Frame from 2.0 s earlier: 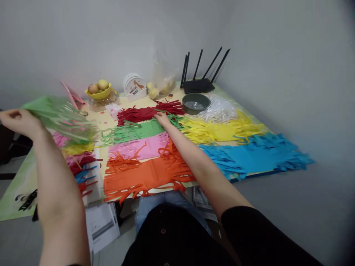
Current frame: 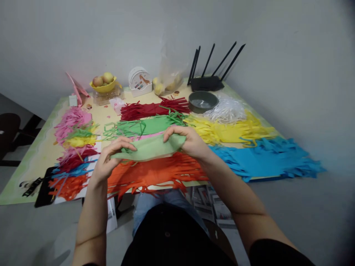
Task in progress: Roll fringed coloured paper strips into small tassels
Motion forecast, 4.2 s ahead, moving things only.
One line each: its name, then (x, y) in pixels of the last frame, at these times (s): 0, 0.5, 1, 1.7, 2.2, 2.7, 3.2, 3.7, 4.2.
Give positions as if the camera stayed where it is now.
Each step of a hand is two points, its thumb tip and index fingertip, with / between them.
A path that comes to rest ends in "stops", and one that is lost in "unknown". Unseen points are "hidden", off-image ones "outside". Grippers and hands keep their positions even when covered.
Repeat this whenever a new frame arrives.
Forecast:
left hand: (126, 153)/(134, 152) (136, 148)/(134, 134) (144, 146)/(139, 152) (131, 148)/(134, 147) (139, 147)/(137, 140) (135, 147)/(135, 145) (136, 149)/(133, 154) (139, 150)/(136, 151) (138, 153)/(138, 153)
right hand: (170, 143)/(164, 144) (162, 142)/(159, 139) (161, 143)/(164, 143) (168, 142)/(162, 146) (162, 144)/(159, 139) (164, 141)/(159, 141) (161, 145)/(159, 146) (159, 146)/(157, 145) (159, 152)/(156, 152)

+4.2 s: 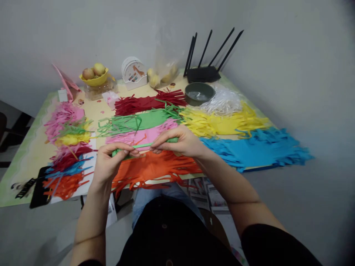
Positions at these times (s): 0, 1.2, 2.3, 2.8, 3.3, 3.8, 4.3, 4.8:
green fringed paper strip: (143, 146) (155, 150) (123, 146) (124, 151) (121, 155) (129, 149) (124, 157) (127, 160)
left hand: (132, 150)/(132, 150) (134, 142)/(141, 139) (113, 132)/(111, 132) (117, 143)/(117, 144) (117, 145)/(116, 145) (128, 139)/(127, 139) (128, 146)/(128, 146) (131, 146)/(133, 145)
right hand: (155, 148)/(151, 149) (142, 146)/(140, 146) (192, 95)/(195, 92) unknown

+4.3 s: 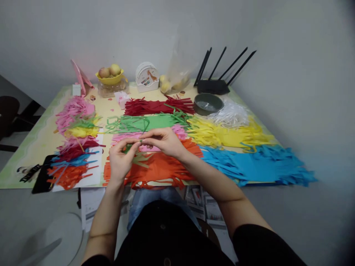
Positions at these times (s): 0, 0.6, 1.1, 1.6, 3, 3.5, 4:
green fringed paper strip: (139, 151) (140, 155) (139, 155) (137, 155) hidden (108, 107) (108, 107)
thin white ribbon: hidden hidden hidden hidden hidden (256, 109) outside
right hand: (141, 143)/(139, 141) (142, 140)/(143, 144) (142, 143)/(141, 143) (139, 144)/(135, 142) (198, 124)/(195, 125) (255, 102)/(256, 108) outside

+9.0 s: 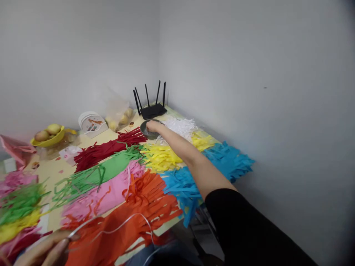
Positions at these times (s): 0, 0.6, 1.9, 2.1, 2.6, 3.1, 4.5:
thin white ribbon: hidden hidden (128, 238) (126, 246) (120, 260) outside outside
small orange threading needle: hidden hidden hidden (99, 209) (86, 234) (93, 225) outside
right hand: (146, 131)/(147, 128) (149, 130)/(151, 128) (117, 194)/(115, 194) (102, 206)/(102, 204) (88, 231)/(93, 230) (90, 230)/(94, 222) outside

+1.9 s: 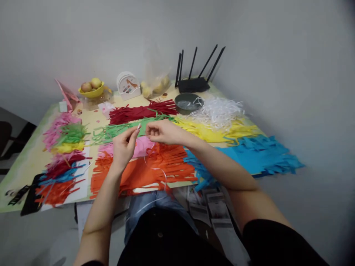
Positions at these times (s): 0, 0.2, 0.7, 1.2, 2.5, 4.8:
thin white ribbon: (155, 169) (154, 172) (150, 177) (141, 181) (132, 186) (136, 191)
small orange threading needle: hidden (137, 142) (128, 153) (135, 148) (125, 174) (132, 165)
left hand: (139, 131)/(141, 129) (137, 144)/(139, 147) (129, 157)/(131, 163) (131, 164)/(132, 172) (123, 176)/(129, 181) (82, 187)/(83, 184)
right hand: (151, 138)/(150, 137) (140, 141)/(140, 140) (131, 151)/(133, 153) (134, 150)/(134, 148) (125, 175)/(127, 176) (130, 171)/(134, 172)

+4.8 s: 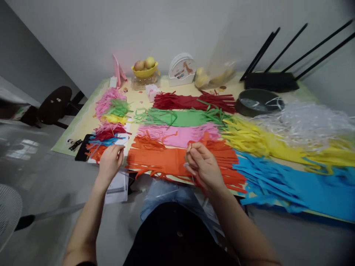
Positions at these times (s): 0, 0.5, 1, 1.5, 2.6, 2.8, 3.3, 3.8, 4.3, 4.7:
thin white ribbon: (190, 171) (185, 173) (185, 161) (184, 159) (185, 161) (186, 161) (186, 160) (182, 161) (181, 158) (181, 158)
small orange threading needle: (190, 145) (181, 149) (168, 136) (167, 130) (173, 133) (173, 133) (172, 133) (172, 141) (184, 136) (179, 132)
orange paper tassel: (101, 153) (115, 132) (163, 146) (162, 143) (167, 144) (167, 144) (167, 144) (174, 151) (164, 153) (163, 153)
blue paper tassel: (110, 141) (110, 141) (110, 141) (110, 141) (110, 141) (110, 141) (110, 141) (110, 141) (112, 140) (115, 125)
left hand: (122, 151)/(123, 149) (109, 120)/(110, 120) (164, 134)/(161, 131) (162, 132)/(160, 130) (166, 136)/(165, 132) (166, 136)/(165, 132) (166, 136)/(165, 132) (173, 147)/(176, 147) (123, 139)/(123, 140) (114, 116)/(111, 113)
right hand: (188, 149)/(187, 153) (180, 149)/(180, 150) (170, 137)/(169, 140) (169, 132)/(168, 134) (174, 137)/(172, 141) (174, 137)/(172, 141) (174, 137)/(173, 141) (171, 140)/(171, 142) (185, 135)/(187, 138) (179, 135)/(178, 135)

